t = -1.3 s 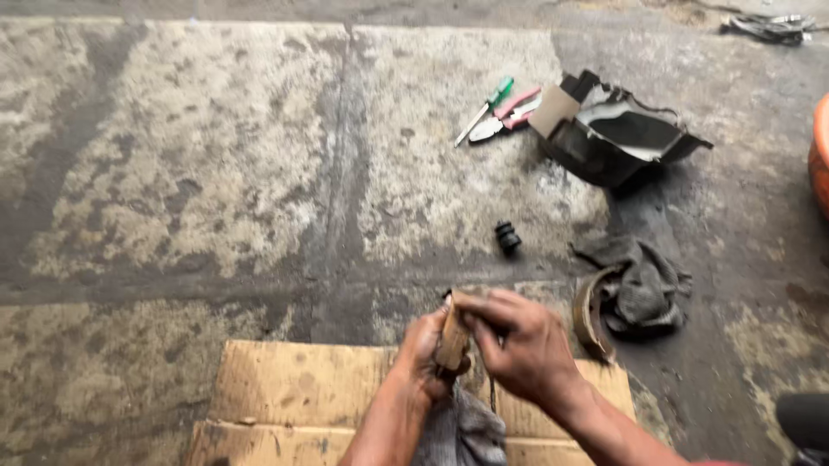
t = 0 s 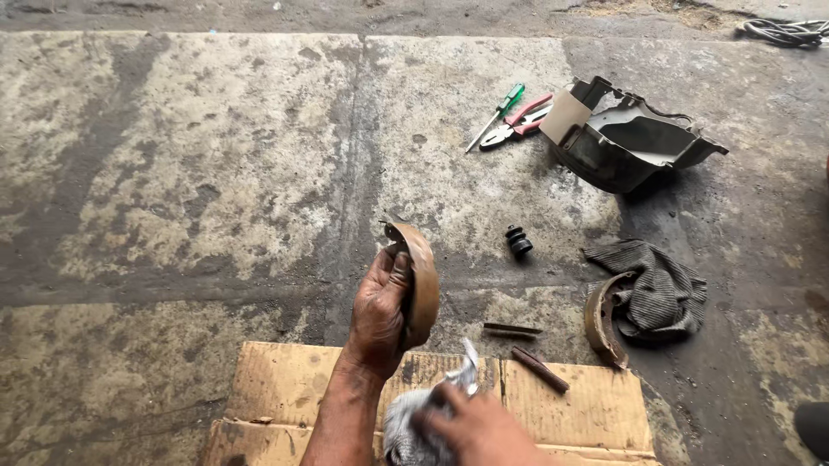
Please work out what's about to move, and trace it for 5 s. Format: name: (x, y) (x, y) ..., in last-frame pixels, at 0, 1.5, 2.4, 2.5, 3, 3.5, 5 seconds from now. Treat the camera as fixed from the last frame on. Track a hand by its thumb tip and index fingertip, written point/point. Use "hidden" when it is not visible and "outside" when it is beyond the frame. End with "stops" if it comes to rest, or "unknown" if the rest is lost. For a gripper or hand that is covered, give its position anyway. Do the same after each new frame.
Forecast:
curved brown brake shoe: (422, 282) (440, 319) (444, 312) (463, 314) (439, 310) (442, 315) (456, 317)
folded dark brown sandpaper strip: (540, 369) (485, 356) (482, 365) (479, 314) (469, 358) stops
light grey-white rag: (425, 417) (466, 457) stops
left hand: (395, 261)/(414, 253) (407, 298)/(431, 295) (420, 292)/(446, 290) (432, 300)/(457, 298) (429, 292)/(451, 298) (440, 292)/(453, 293) (439, 290)/(463, 295)
right hand: (466, 424)/(438, 399) (485, 365)/(477, 348) (463, 356)/(468, 337) (480, 330)/(482, 322) (457, 351)/(465, 342) (465, 345)/(478, 351) (460, 351)/(463, 348)

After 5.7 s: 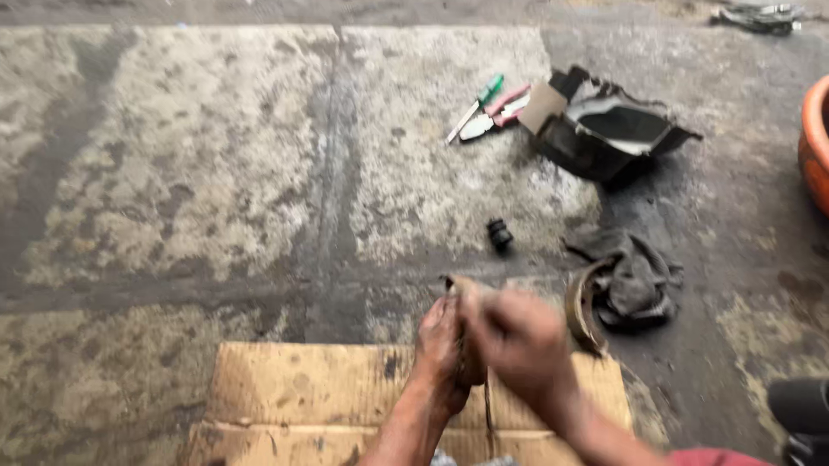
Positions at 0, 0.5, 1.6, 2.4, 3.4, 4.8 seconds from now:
curved brown brake shoe: (465, 326) (443, 307) (473, 334) (443, 322) (433, 317) (431, 314)
folded dark brown sandpaper strip: hidden hidden hidden (469, 351) (470, 324) (461, 359)
left hand: (446, 297)/(464, 296) (422, 278)/(444, 277) (454, 291)/(471, 299) (421, 286)/(441, 288) (400, 296)/(422, 299) (414, 290)/(435, 289)
right hand: (467, 311)/(484, 324) (449, 360)/(451, 340) (471, 298)/(476, 303) (470, 336)/(468, 320) (482, 336)/(481, 318) (456, 330)/(460, 333)

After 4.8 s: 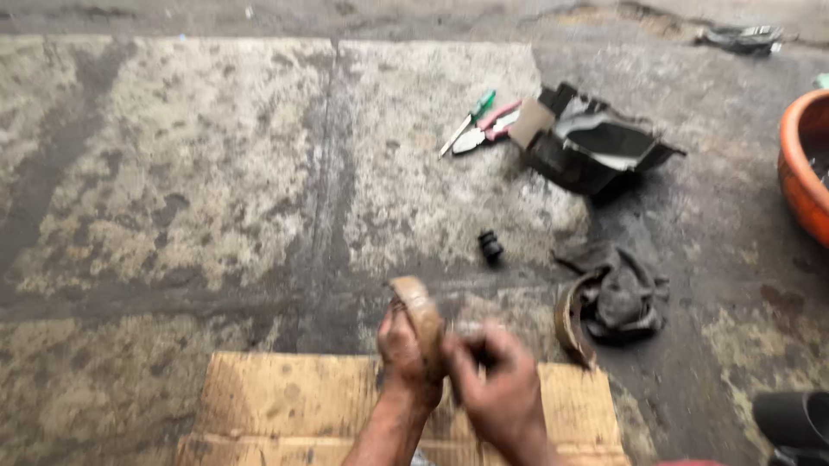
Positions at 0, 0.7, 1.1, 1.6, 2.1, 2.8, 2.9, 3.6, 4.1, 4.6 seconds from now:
curved brown brake shoe: (425, 324) (418, 325) (432, 328) (451, 328) (461, 333) (451, 328) (462, 331) (446, 325) (390, 305) (455, 314)
folded dark brown sandpaper strip: (455, 369) (489, 360) (452, 375) hidden hidden hidden hidden hidden (447, 356) (380, 331)
light grey-white rag: (421, 460) (421, 460) (421, 460) (421, 460) (421, 460) (421, 460) (421, 460) (421, 460) (421, 460) (474, 315)
left hand: (408, 300)/(429, 299) (393, 305)/(414, 303) (417, 299)/(439, 297) (429, 306)/(447, 306) (442, 310)/(454, 307) (439, 302)/(453, 298) (445, 310)/(461, 308) (426, 294)/(447, 287) (364, 278)/(390, 284) (460, 304)/(482, 301)
right hand: (451, 340)/(454, 343) (481, 339)/(480, 325) (448, 357)/(452, 349) (469, 320)/(473, 331) (459, 319)/(461, 319) (444, 362)/(448, 348) (468, 312)/(473, 315) (449, 356)/(452, 348) (438, 396)/(442, 372) (484, 311)/(493, 300)

